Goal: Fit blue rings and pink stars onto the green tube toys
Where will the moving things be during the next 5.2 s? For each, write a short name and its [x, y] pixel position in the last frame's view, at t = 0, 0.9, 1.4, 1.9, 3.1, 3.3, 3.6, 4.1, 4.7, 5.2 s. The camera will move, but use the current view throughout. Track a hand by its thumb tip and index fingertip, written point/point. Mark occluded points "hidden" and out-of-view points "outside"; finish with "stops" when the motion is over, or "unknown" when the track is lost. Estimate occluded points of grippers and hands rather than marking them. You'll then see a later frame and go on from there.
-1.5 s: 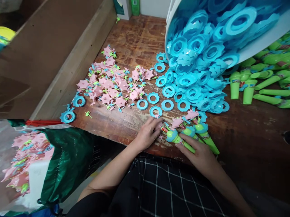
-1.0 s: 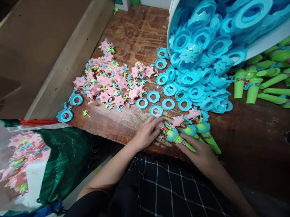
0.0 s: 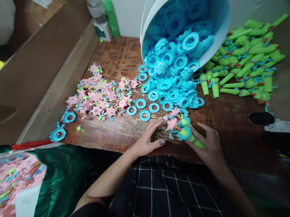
green tube toy with blue ring: [190, 137] [221, 155] hidden hidden hidden hidden hidden hidden hidden hidden
green tube toy with ring and star: [185, 122] [239, 159] hidden hidden hidden hidden hidden hidden hidden hidden
green tube toy with ring and star: [184, 115] [270, 175] hidden hidden hidden hidden hidden hidden hidden hidden
green tube toy: hidden hidden hidden hidden [185, 137] [178, 138] [172, 139] [177, 137] [177, 141] [178, 140]
blue ring: hidden [207, 122] [192, 109] [195, 109] [178, 126] [167, 125] [163, 128] [170, 133] [169, 137] [169, 136]
pink star: hidden hidden hidden hidden hidden hidden hidden [152, 122] [154, 125] [155, 128]
left hand: [166, 142]/[166, 121] [196, 131]/[207, 121] [194, 121]/[197, 117] [189, 117]/[197, 111] [180, 126]/[166, 110] [158, 116]/[152, 103] [120, 103]/[121, 94] [158, 136]/[158, 120] [151, 129]/[155, 119] [155, 132]/[156, 123]
right hand: [188, 139]/[187, 129] [235, 169]/[229, 154] unknown

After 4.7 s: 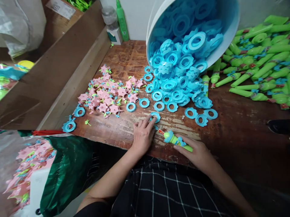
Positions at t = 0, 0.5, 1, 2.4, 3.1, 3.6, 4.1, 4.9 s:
green tube toy: [177, 141] [179, 140] [179, 140] [190, 125] stops
green tube toy: hidden hidden hidden hidden [250, 89] [162, 134] [161, 139] [170, 134]
blue ring: [169, 137] [170, 136] [171, 136] [180, 123] stops
blue ring: hidden [154, 115] [154, 115] [154, 115] [150, 112] [151, 126] [152, 129] [163, 130]
pink star: [156, 125] [157, 128] [158, 127] [163, 120] [168, 119] stops
left hand: [153, 128]/[157, 118] [157, 131]/[158, 123] [158, 131]/[161, 120] [163, 123]/[163, 110] [152, 115]/[150, 109] [151, 119]/[150, 108] [144, 97]/[137, 93] [150, 127]/[150, 119]
right hand: [176, 144]/[173, 135] [177, 143]/[174, 135] [177, 143]/[175, 135] [195, 120]/[194, 109] [244, 87]/[243, 81] [163, 139]/[161, 129] [156, 140]/[155, 140] [169, 138]/[168, 130]

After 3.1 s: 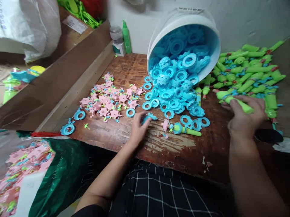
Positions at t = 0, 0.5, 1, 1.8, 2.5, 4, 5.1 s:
green tube toy: [234, 101] [159, 140] [159, 144] [167, 140] [175, 142] [172, 146] [180, 135]
green tube toy: hidden hidden hidden hidden hidden [217, 106] [234, 104]
blue ring: [149, 118] [150, 131] [151, 134] [160, 136] [167, 137] [164, 141] [172, 131]
pink star: hidden hidden hidden [146, 125] [128, 117] [153, 135] [159, 124]
left hand: [151, 120]/[149, 115] [151, 123]/[149, 114] [143, 104]/[137, 100] [149, 132]/[149, 124] [133, 122]/[112, 112] [154, 139]/[156, 128] [158, 121]/[164, 118]
right hand: [229, 99]/[228, 94] [161, 144]/[159, 134] [154, 144]/[153, 145] [166, 144]/[165, 136] [172, 146]/[171, 138] [173, 149]/[169, 141] [219, 102]/[231, 104]

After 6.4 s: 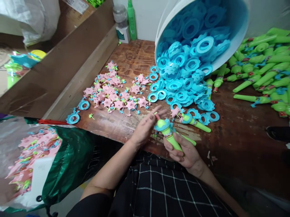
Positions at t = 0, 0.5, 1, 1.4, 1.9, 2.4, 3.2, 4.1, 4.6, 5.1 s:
green tube toy: [196, 123] [196, 123] [196, 123] [196, 123] [196, 123] [196, 123] [195, 122] [196, 133] hidden hidden
green tube toy: [185, 138] [185, 138] [185, 138] [185, 138] [185, 138] [185, 138] [191, 127] [196, 145] hidden hidden
green tube toy: [169, 134] [165, 129] [172, 135] [176, 131] [172, 134] [170, 134] [189, 131] [197, 158] hidden hidden
blue ring: [188, 119] [188, 119] [188, 119] [188, 119] [188, 119] [188, 119] [187, 116] [192, 126] hidden hidden
blue ring: [178, 123] [178, 123] [178, 123] [178, 123] [178, 123] [178, 123] hidden [184, 139] hidden hidden
blue ring: [162, 125] [158, 124] [167, 131] [171, 128] [167, 134] [167, 134] [184, 129] [184, 155] hidden hidden
pink star: [175, 112] [175, 112] [175, 112] [175, 112] [175, 112] [175, 112] [176, 108] [182, 115] hidden hidden
pink star: [165, 116] [165, 116] [165, 116] [165, 116] [165, 116] [165, 116] hidden [170, 131] hidden hidden
pink star: hidden [132, 95] [153, 124] [152, 123] [154, 126] [155, 126] [170, 119] [167, 158] hidden hidden
left hand: [153, 112]/[160, 105] [135, 100]/[138, 91] [153, 127]/[155, 113] [154, 125]/[155, 115] [155, 129]/[159, 119] [155, 130]/[159, 118] [150, 117]/[147, 105] [163, 114]/[167, 108] [175, 115]/[177, 110] [176, 112]/[178, 103]
right hand: [172, 134]/[169, 141] [161, 132]/[159, 128] [171, 138]/[170, 133] [174, 135]/[174, 129] [172, 140]/[171, 133] [172, 140]/[171, 132] [190, 134]/[188, 124] [194, 144]/[200, 132] unknown

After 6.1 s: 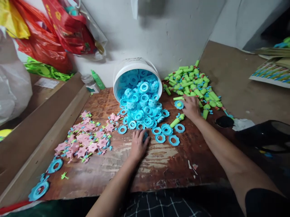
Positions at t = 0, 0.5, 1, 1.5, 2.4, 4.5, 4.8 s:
green tube toy: hidden [172, 117] [147, 156] [143, 155] [159, 157] [155, 150] [155, 150]
green tube toy: [177, 121] [177, 121] [177, 121] [177, 121] [177, 121] hidden [165, 138]
blue ring: [145, 136] [146, 150] [129, 146] [136, 146] [152, 156] [153, 146] [153, 146]
blue ring: hidden hidden [122, 130] [122, 130] [122, 130] [122, 128] [122, 143]
pink star: hidden hidden hidden [108, 129] [136, 151] [139, 144] [139, 144]
left hand: [147, 136]/[146, 129] [151, 149]/[148, 142] [125, 138]/[129, 135] [117, 130]/[112, 125] [137, 154]/[137, 144] [128, 128]/[126, 125] [114, 137]/[123, 134]
right hand: [183, 106]/[179, 101] [171, 119]/[168, 116] [150, 161]/[147, 153] [144, 156]/[146, 161] [156, 161]/[156, 156] unknown

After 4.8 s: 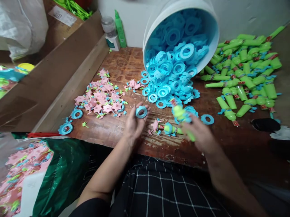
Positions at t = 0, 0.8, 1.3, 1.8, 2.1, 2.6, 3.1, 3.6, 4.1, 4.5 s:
green tube toy: [184, 121] [160, 147] [166, 133] [169, 137] [167, 138] [168, 138] [166, 136] [163, 129] [153, 143] [153, 143]
green tube toy: [226, 109] [226, 109] [226, 109] [226, 109] [226, 109] [226, 109] [226, 109] [226, 109] [225, 104] [229, 103]
blue ring: [142, 112] [151, 136] [159, 123] [161, 133] [158, 133] [159, 133] [155, 131] [152, 124] [150, 132] [150, 132]
pink star: [133, 84] [132, 85] [145, 119] [151, 128] [150, 128] [150, 127] [149, 127] [148, 126] hidden hidden
left hand: [136, 103]/[144, 103] [135, 88]/[137, 85] [143, 118]/[145, 109] [149, 131]/[154, 122] [148, 131]/[150, 129] [148, 132]/[147, 131] [148, 132]/[148, 131] [151, 133]/[151, 120] [159, 105]/[161, 104] [154, 107]/[154, 108]
right hand: [186, 119]/[184, 111] [156, 143]/[155, 142] [164, 130]/[163, 135] [168, 140]/[167, 138] [167, 141]/[165, 134] [167, 141]/[166, 135] [167, 140]/[165, 134] [165, 134]/[164, 129] [218, 98]/[219, 104] [217, 103]/[223, 99]

